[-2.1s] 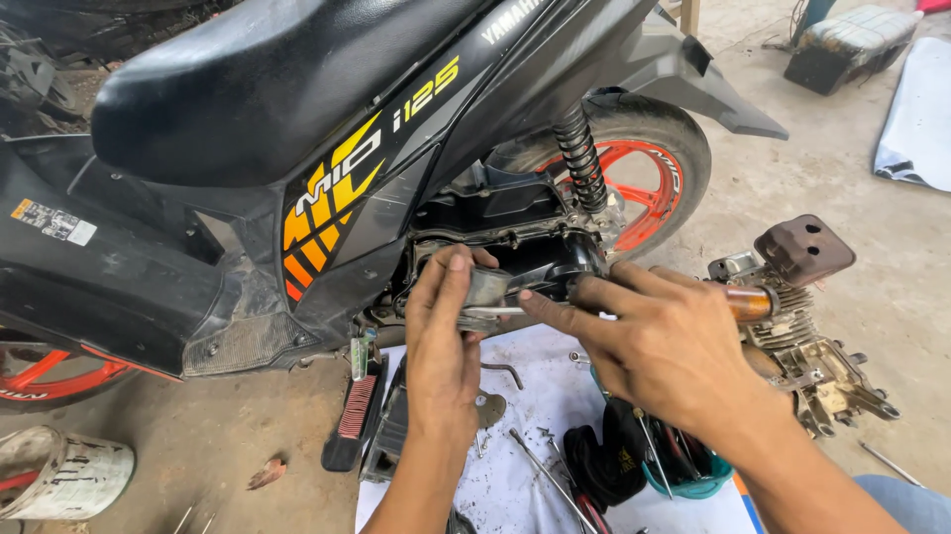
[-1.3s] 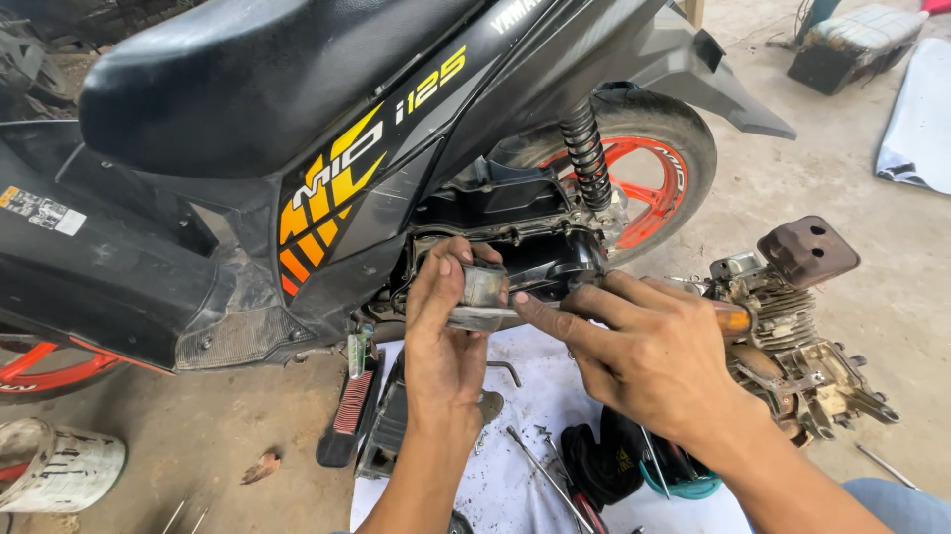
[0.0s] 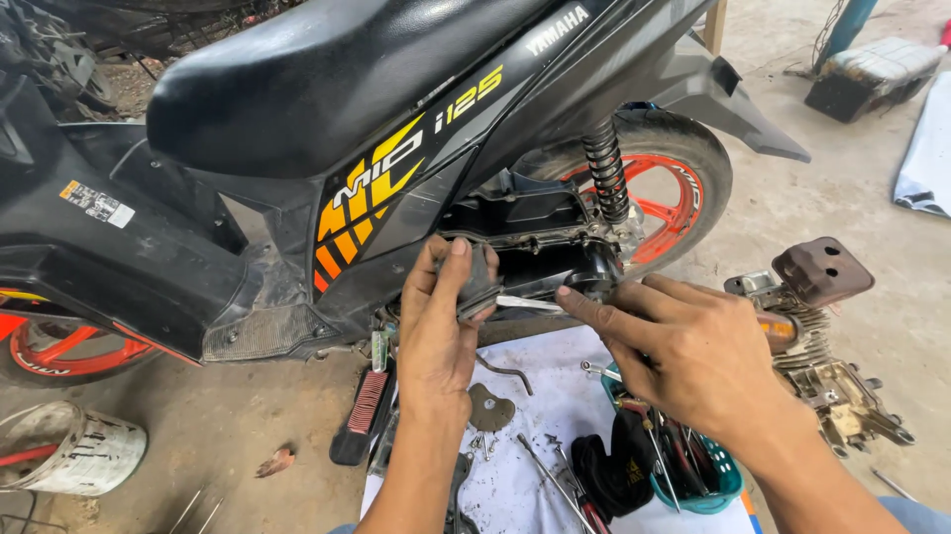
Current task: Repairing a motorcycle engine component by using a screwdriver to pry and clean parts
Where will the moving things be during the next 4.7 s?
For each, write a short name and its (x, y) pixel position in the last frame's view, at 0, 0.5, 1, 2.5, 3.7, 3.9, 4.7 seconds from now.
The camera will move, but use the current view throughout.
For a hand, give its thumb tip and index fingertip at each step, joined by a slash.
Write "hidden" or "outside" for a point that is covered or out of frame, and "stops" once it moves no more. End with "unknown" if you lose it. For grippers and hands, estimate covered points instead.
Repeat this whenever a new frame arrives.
gray rubber air duct: (475, 285) (494, 297) (497, 298) (501, 301) (518, 311) (518, 308) (526, 306)
orange-handled flathead screwdriver: (643, 316) (646, 313) (658, 323) (655, 333) (667, 360) (663, 354) (657, 352)
left hand: (460, 251)/(460, 266) (493, 265)/(485, 278) (496, 264)/(484, 283) (501, 270)/(482, 288) (521, 284)/(501, 296) (525, 278)/(503, 297) (525, 274)/(519, 285)
right hand: (610, 338)/(566, 295) (630, 344)/(567, 307) (644, 355)/(577, 305) (614, 353)/(582, 324) (600, 369)/(612, 359) (598, 368)/(599, 351) (591, 366)/(595, 354)

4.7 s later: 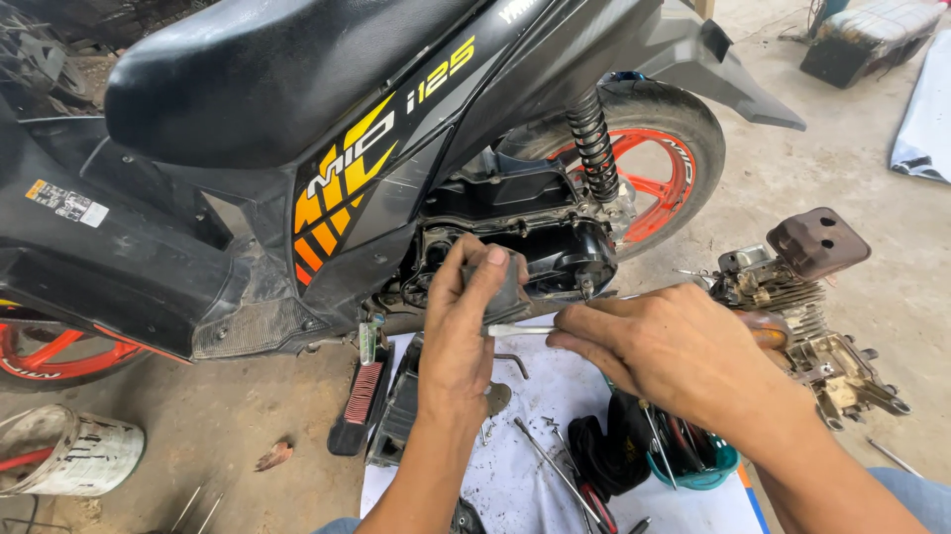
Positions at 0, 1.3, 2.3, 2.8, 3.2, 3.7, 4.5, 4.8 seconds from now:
gray rubber air duct: (502, 292) (448, 276) (461, 261) (474, 266) (470, 264) (478, 268) (492, 291) (497, 309)
orange-handled flathead screwdriver: (637, 332) (595, 355) (580, 350) (574, 362) (594, 351) (635, 307) (666, 284) (693, 280)
left hand: (499, 259)/(494, 271) (411, 266)/(417, 242) (493, 268)/(455, 250) (512, 273)/(473, 254) (500, 268)/(466, 246) (517, 282)/(475, 259) (498, 293)/(487, 266) (466, 260)/(505, 272)
right hand: (571, 350)/(575, 338) (552, 349)/(534, 322) (554, 333)/(536, 283) (547, 332)/(531, 295) (556, 322)/(534, 269) (586, 307)/(561, 255) (599, 288)/(577, 245) (603, 302)/(584, 269)

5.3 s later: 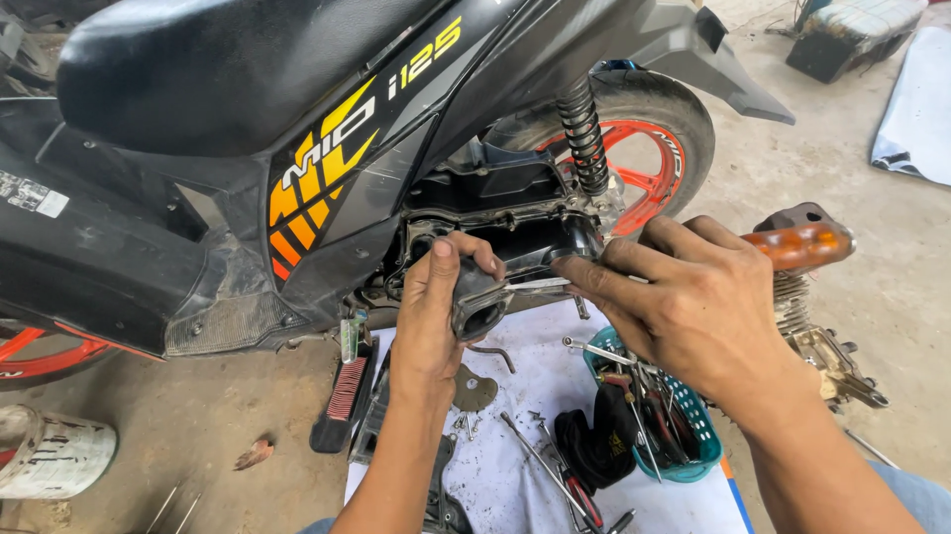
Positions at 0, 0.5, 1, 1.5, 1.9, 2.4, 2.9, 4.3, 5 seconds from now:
gray rubber air duct: (477, 300) (477, 317) (466, 311) (487, 315) (459, 282) (459, 278) (455, 275) (458, 276) (445, 266)
orange-handled flathead screwdriver: (676, 266) (635, 289) (647, 282) (597, 301) (596, 324) (582, 371) (590, 362) (599, 350) (571, 341)
left hand: (442, 243)/(484, 267) (479, 269)/(500, 301) (441, 249)/(473, 286) (473, 256)/(505, 286) (450, 263)/(441, 258) (425, 255)/(468, 269) (411, 242)/(455, 258) (424, 237)/(463, 256) (400, 238)/(447, 259)
right hand: (586, 283)/(569, 254) (554, 322)/(535, 303) (568, 309)/(548, 281) (528, 311)/(519, 285) (543, 308)/(533, 282) (523, 358)/(512, 319) (521, 345)/(521, 308) (532, 343)/(518, 296) (537, 355)/(489, 282)

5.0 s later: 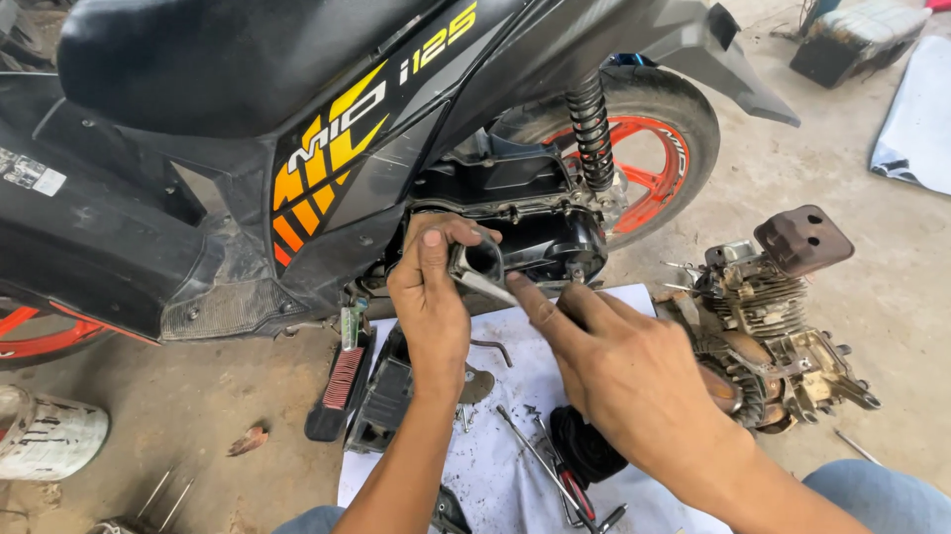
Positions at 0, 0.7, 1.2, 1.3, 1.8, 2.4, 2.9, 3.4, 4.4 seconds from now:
gray rubber air duct: (475, 258) (484, 269) (485, 269) (490, 273) (488, 265) (491, 277) (493, 273) (464, 258) (488, 255)
orange-handled flathead screwdriver: (597, 337) (606, 338) (612, 340) (612, 339) (625, 345) (584, 368) (587, 351) (592, 317) (581, 332)
left hand: (433, 228)/(477, 251) (439, 238)/(484, 254) (441, 234)/(486, 250) (451, 238)/(492, 254) (440, 234)/(485, 247) (445, 251)/(490, 262) (450, 257)/(486, 245) (420, 245)/(461, 229) (444, 248)/(479, 236)
right hand: (561, 350)/(518, 276) (567, 351)/(523, 286) (572, 351)/(527, 280) (575, 352)/(527, 284) (576, 340)/(545, 281) (537, 347)/(522, 314) (538, 335)/(531, 283) (543, 301)/(532, 266) (536, 321)/(532, 283)

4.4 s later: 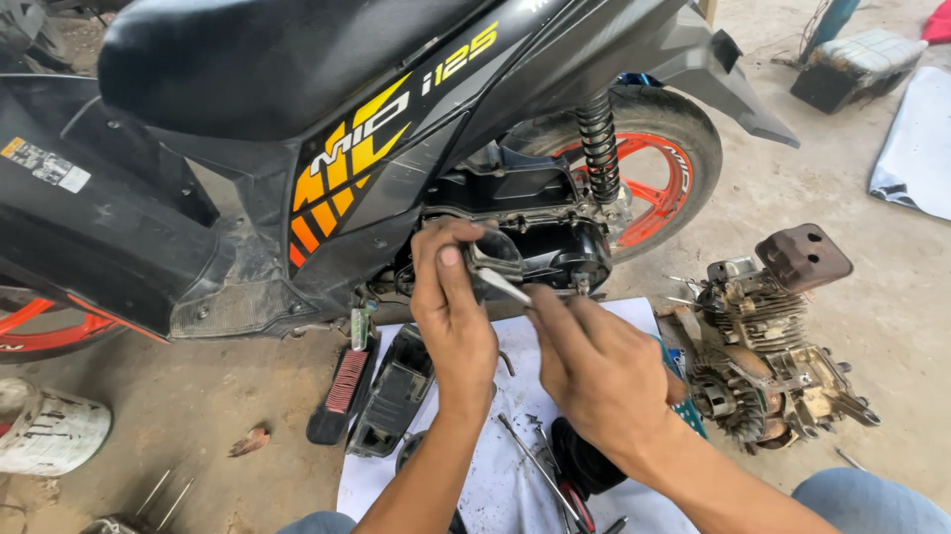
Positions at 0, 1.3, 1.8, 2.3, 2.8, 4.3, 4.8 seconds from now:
gray rubber air duct: (493, 257) (493, 310) (494, 307) (484, 314) (486, 316) (494, 331) (469, 271)
orange-handled flathead screwdriver: (584, 334) (637, 293) (652, 287) (636, 301) (635, 300) (616, 310) (576, 352)
left hand: (451, 250)/(485, 239) (469, 241)/(491, 279) (469, 250)/(495, 279) (461, 250)/(484, 276) (466, 248)/(486, 278) (474, 256)/(494, 274) (435, 256)/(435, 234)
right hand: (539, 323)/(536, 285) (581, 303)/(557, 273) (584, 283)/(566, 259) (570, 306)/(549, 277) (571, 305)/(551, 279) (550, 305)/(547, 280) (519, 336)/(503, 302)

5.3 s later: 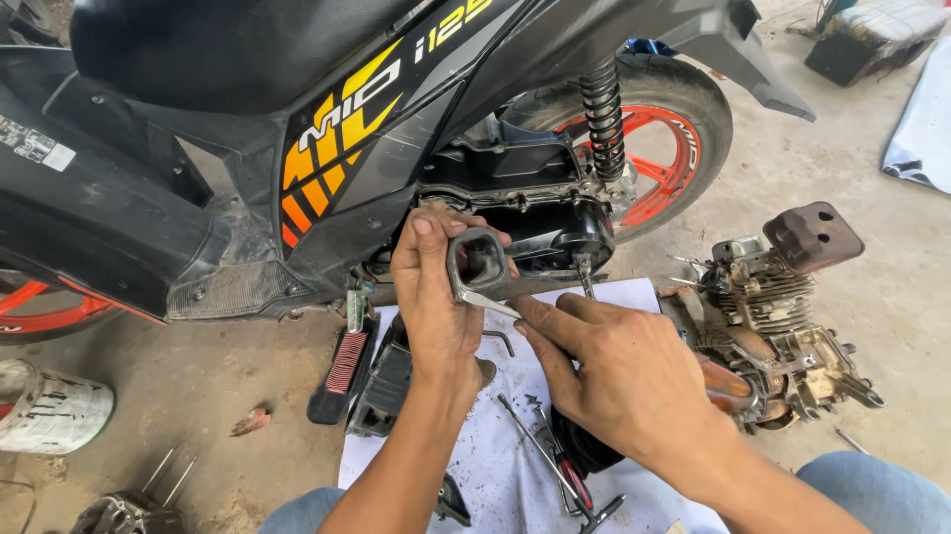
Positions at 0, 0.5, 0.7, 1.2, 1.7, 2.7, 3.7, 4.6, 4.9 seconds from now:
gray rubber air duct: (477, 263) (498, 268) (450, 253) (459, 256) (467, 254) stops
orange-handled flathead screwdriver: (605, 346) (603, 342) (598, 340) (598, 345) (582, 341) (590, 346) (607, 322) (608, 325) (608, 331)
left hand: (423, 222)/(457, 236) (445, 230)/(470, 249) (372, 220)/(411, 235) (390, 221)/(421, 237) (402, 223)/(429, 239) (397, 227)/(425, 245) (406, 217)/(437, 239) (401, 215)/(439, 233) (397, 217)/(431, 238)
right hand: (535, 338)/(524, 306) (534, 318)/(526, 292) (527, 328)/(522, 309) (524, 338)/(516, 306) (517, 322)/(510, 289) (520, 326)/(515, 297) (535, 322)/(524, 295) stops

